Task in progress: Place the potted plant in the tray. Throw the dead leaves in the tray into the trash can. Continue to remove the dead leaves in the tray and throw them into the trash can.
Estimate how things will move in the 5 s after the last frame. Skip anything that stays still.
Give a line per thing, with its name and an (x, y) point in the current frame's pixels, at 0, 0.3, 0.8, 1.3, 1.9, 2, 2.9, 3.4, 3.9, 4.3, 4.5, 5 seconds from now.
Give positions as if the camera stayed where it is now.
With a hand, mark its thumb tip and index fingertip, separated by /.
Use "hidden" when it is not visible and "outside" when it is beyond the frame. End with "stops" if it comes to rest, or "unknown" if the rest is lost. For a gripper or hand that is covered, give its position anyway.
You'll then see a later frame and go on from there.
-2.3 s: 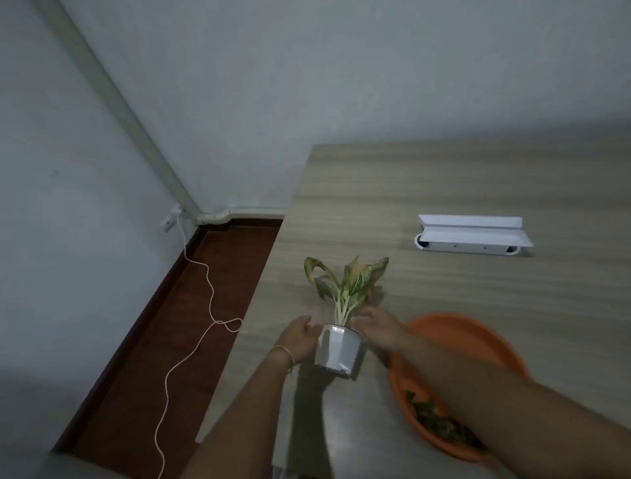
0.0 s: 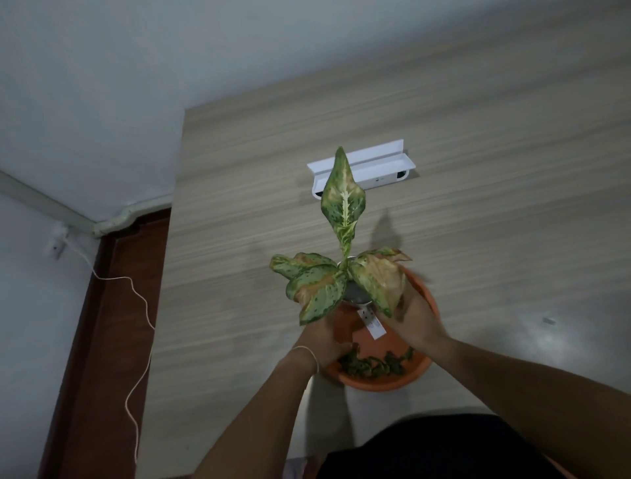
large clump of dead leaves: (373, 366) (358, 367) (353, 362) (361, 340) (287, 363) (258, 376) (217, 475) outside stops
left hand: (353, 344)/(346, 314) (347, 367)/(348, 346) (354, 364)/(351, 360) (342, 343)/(343, 341) (228, 411)/(226, 407) (183, 453)/(181, 448) outside outside outside/(153, 478) (305, 352)/(306, 342) (340, 347)/(333, 334) (355, 371)/(359, 365)
right hand: (378, 313)/(386, 283) (364, 366)/(362, 350) (364, 362)/(364, 363) (379, 335)/(375, 336) (272, 392)/(263, 397) (229, 418)/(223, 422) outside outside (214, 449)/(209, 449) (319, 346)/(318, 345) (349, 340)/(349, 337) (387, 371)/(388, 355)

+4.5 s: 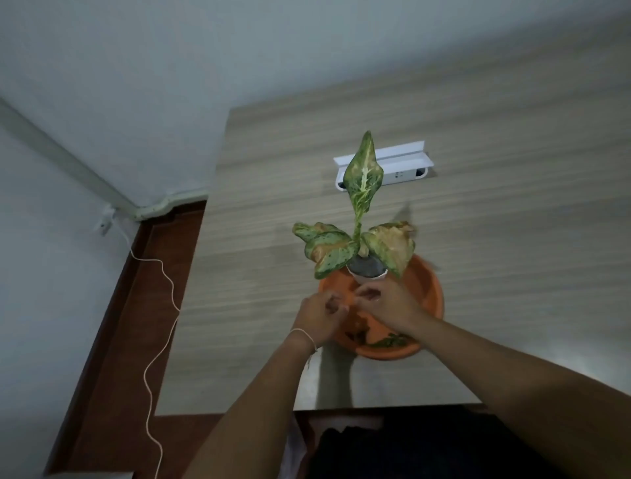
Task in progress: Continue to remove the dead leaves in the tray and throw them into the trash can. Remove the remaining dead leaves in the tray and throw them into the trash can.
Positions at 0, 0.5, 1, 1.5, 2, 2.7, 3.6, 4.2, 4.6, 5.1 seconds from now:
small bunch of dead leaves: (385, 342) (381, 343) (374, 343) (386, 321) (376, 320) (234, 355) (226, 461) stops
left hand: (347, 307)/(342, 298) (359, 333)/(363, 331) (373, 340)/(368, 335) (357, 325)/(365, 327) (338, 323)/(342, 320) (183, 406)/(177, 402) outside (145, 450)/(153, 448) (247, 339)/(254, 344) (368, 321)/(370, 313)
right hand: (355, 301)/(356, 300) (389, 339)/(391, 327) (380, 339)/(383, 339) (387, 310)/(382, 315) (369, 309)/(364, 308) (208, 369)/(201, 369) (152, 453)/(147, 450) (219, 377)/(205, 381) (341, 314)/(333, 316) (412, 322)/(417, 324)

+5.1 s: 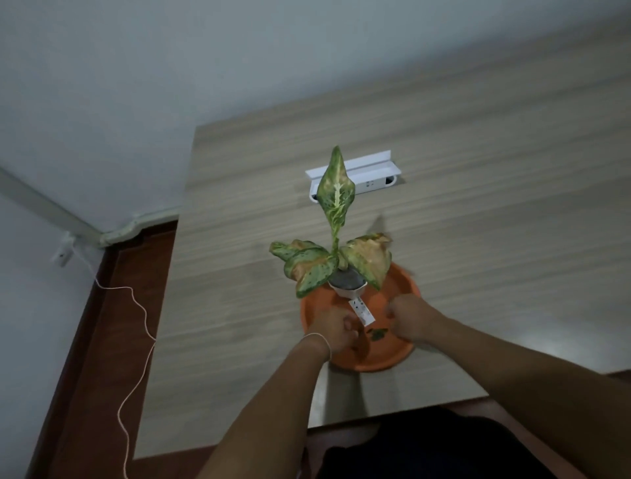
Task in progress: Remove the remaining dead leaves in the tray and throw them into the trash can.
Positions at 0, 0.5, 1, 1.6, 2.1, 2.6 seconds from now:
dead leaf scraps: (378, 335) (376, 332) (374, 351) (345, 336) (225, 402) outside
left hand: (353, 331)/(354, 322) (372, 341)/(368, 342) (369, 339)/(367, 341) (336, 342)/(342, 343) (203, 428)/(206, 421) outside
right hand: (395, 327)/(400, 328) (380, 336)/(379, 333) (374, 346)/(372, 338) (352, 337)/(350, 343) (233, 403)/(228, 408) outside

